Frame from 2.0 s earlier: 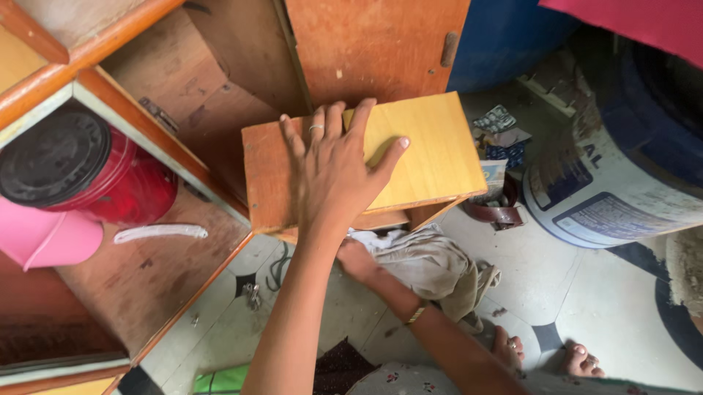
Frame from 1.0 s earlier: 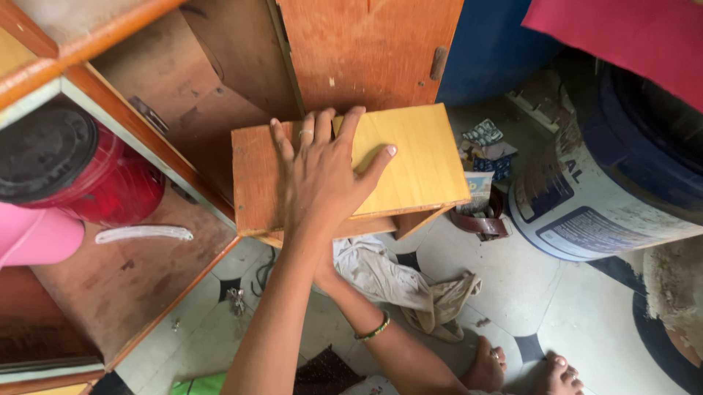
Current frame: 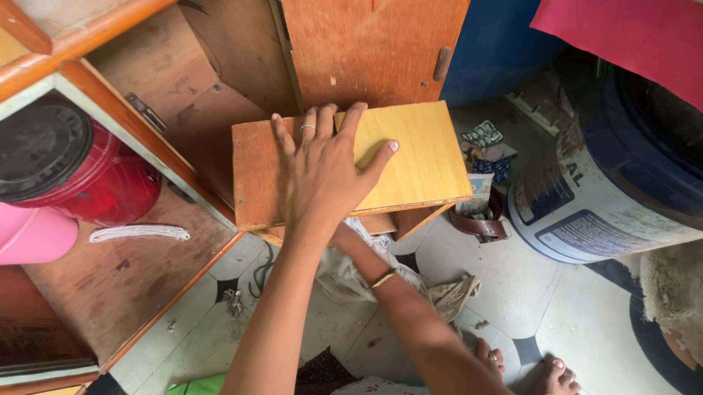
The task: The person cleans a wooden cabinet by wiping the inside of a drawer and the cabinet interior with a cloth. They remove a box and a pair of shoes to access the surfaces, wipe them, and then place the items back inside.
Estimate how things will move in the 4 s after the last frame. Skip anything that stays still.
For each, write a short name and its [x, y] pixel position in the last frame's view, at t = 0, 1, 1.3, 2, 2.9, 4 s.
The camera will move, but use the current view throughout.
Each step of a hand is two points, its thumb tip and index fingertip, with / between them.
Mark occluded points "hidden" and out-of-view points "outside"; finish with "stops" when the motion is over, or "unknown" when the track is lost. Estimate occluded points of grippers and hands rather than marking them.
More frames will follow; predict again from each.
white and beige cloth: [384, 276] [392, 275] [370, 277] [395, 281] [378, 269] [371, 261]
left hand: [392, 146]/[356, 103] [395, 140]/[357, 97] [393, 137]/[356, 96] [396, 127]/[361, 89] stops
right hand: [304, 234]/[295, 224] [300, 234]/[302, 216] [372, 225]/[367, 205] [402, 217]/[395, 187] [375, 223]/[375, 200] [340, 168]/[356, 143]

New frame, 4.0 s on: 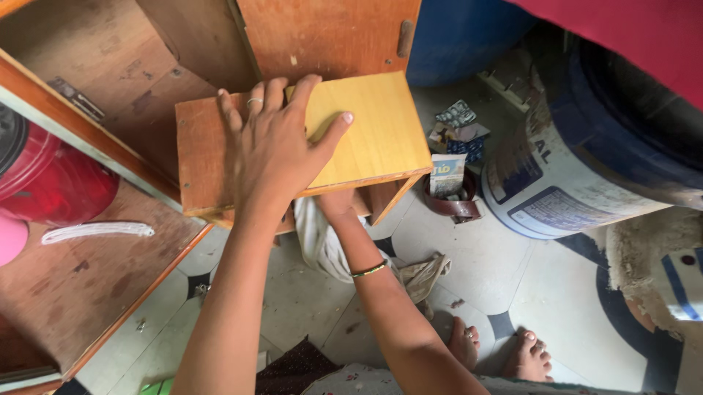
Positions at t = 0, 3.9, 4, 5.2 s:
wooden drawer: [310, 168] [294, 125] [293, 133] [320, 174]
white and beige cloth: [343, 250] [350, 244] [349, 248] [364, 253]
left hand: [347, 117]/[311, 76] [313, 51]/[293, 31] [315, 56]/[294, 36] [327, 109]/[322, 77]
right hand: [306, 158]/[321, 130] [298, 217]/[297, 195] [322, 212]/[326, 190] [413, 217]/[383, 216]

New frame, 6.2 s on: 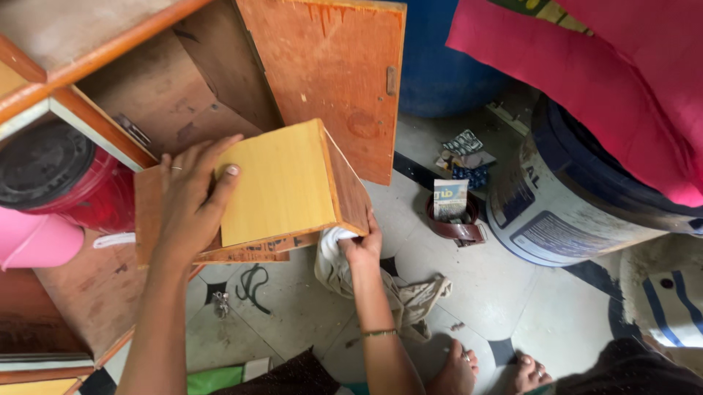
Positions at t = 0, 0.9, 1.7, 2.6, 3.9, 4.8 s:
wooden drawer: [261, 203] [435, 181] [334, 186] [327, 178] [342, 190] [323, 193]
white and beige cloth: [379, 285] [416, 276] [373, 277] [321, 266] [338, 246] [371, 249]
left hand: [237, 168]/[238, 139] [243, 194]/[235, 163] [240, 144]/[234, 121] [235, 140]/[242, 132] [251, 154]/[251, 139] [294, 182]/[287, 143]
right hand: [373, 208]/[358, 202] [350, 199]/[356, 194] [304, 246]/[300, 247] [307, 215]/[302, 216] [328, 154]/[312, 116] [357, 145]/[360, 125]

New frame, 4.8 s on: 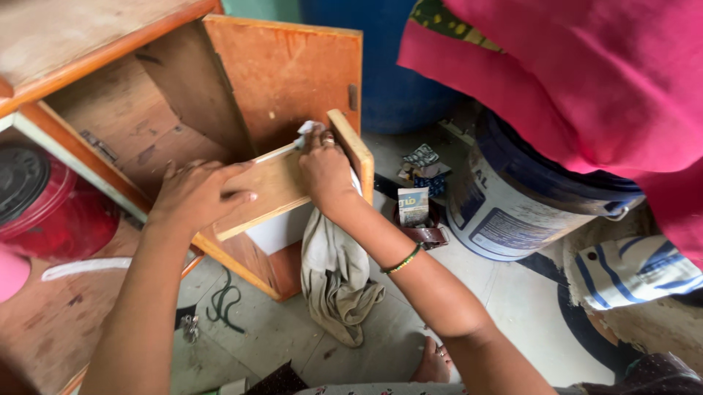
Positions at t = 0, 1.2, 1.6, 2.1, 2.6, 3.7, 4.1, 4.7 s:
white and beige cloth: [335, 258] [304, 258] [309, 271] [288, 277] [273, 271] [264, 300] [267, 289] [312, 273]
left hand: [253, 200]/[244, 164] [201, 163]/[207, 148] [189, 158]/[196, 149] [189, 153]/[192, 154] [163, 141]/[180, 156] [140, 139]/[192, 157] [142, 138]/[188, 158] [206, 145]/[194, 160]
right hand: [312, 161]/[314, 143] [305, 174]/[288, 136] [262, 208]/[240, 200] [256, 227]/[219, 224] [214, 199]/[183, 165] [261, 267]/[216, 252] [220, 221]/[187, 189] [249, 193]/[227, 172]

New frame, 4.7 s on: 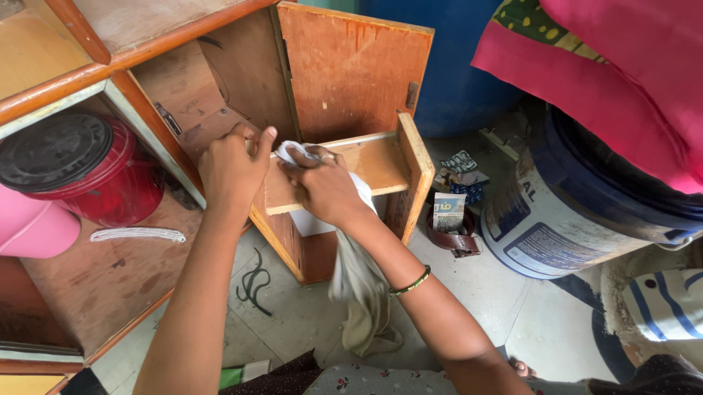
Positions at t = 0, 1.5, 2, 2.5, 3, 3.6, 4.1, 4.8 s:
wooden drawer: [335, 197] [338, 196] [337, 192] [335, 188] [345, 182] [345, 181] [340, 185] [342, 190]
white and beige cloth: [357, 269] [417, 255] [427, 248] [430, 236] [409, 275] [427, 244] [464, 246] [470, 248]
left hand: [270, 129]/[254, 142] [380, 172]/[356, 135] [388, 173]/[366, 134] [387, 175]/[368, 136] [389, 175]/[372, 133] [391, 179]/[375, 136] [352, 188]/[377, 150] [362, 194]/[374, 159]
right hand: [304, 181]/[287, 158] [404, 117]/[403, 110] [482, 99]/[473, 131] [500, 118]/[473, 134] [431, 192]/[404, 187] [454, 177]/[421, 159] [462, 198]/[422, 174] [449, 194]/[426, 160]

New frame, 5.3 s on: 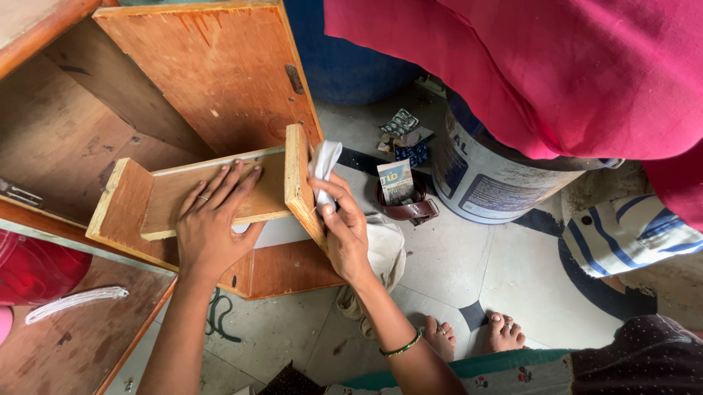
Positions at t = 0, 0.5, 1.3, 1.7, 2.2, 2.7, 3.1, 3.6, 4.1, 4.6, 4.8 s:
wooden drawer: [228, 217] [227, 218] [227, 219] [235, 213] [240, 204] [228, 216] [220, 224] stops
left hand: [264, 212]/[258, 169] [264, 211]/[256, 167] [265, 212]/[257, 167] [281, 219]/[259, 168] [298, 207]/[272, 137] [282, 225]/[258, 159] [273, 240]/[249, 176] [273, 239]/[249, 174] [277, 238]/[251, 174] [279, 235]/[254, 170] [279, 234]/[255, 169]
right hand: [324, 208]/[313, 185] [313, 216]/[318, 214] [374, 186]/[366, 178] [332, 204]/[335, 178] [345, 204]/[335, 164] [331, 181]/[324, 150] [330, 197]/[319, 166] [338, 218]/[312, 182] [343, 236]/[321, 208] [345, 251]/[337, 219] [339, 249]/[326, 212]

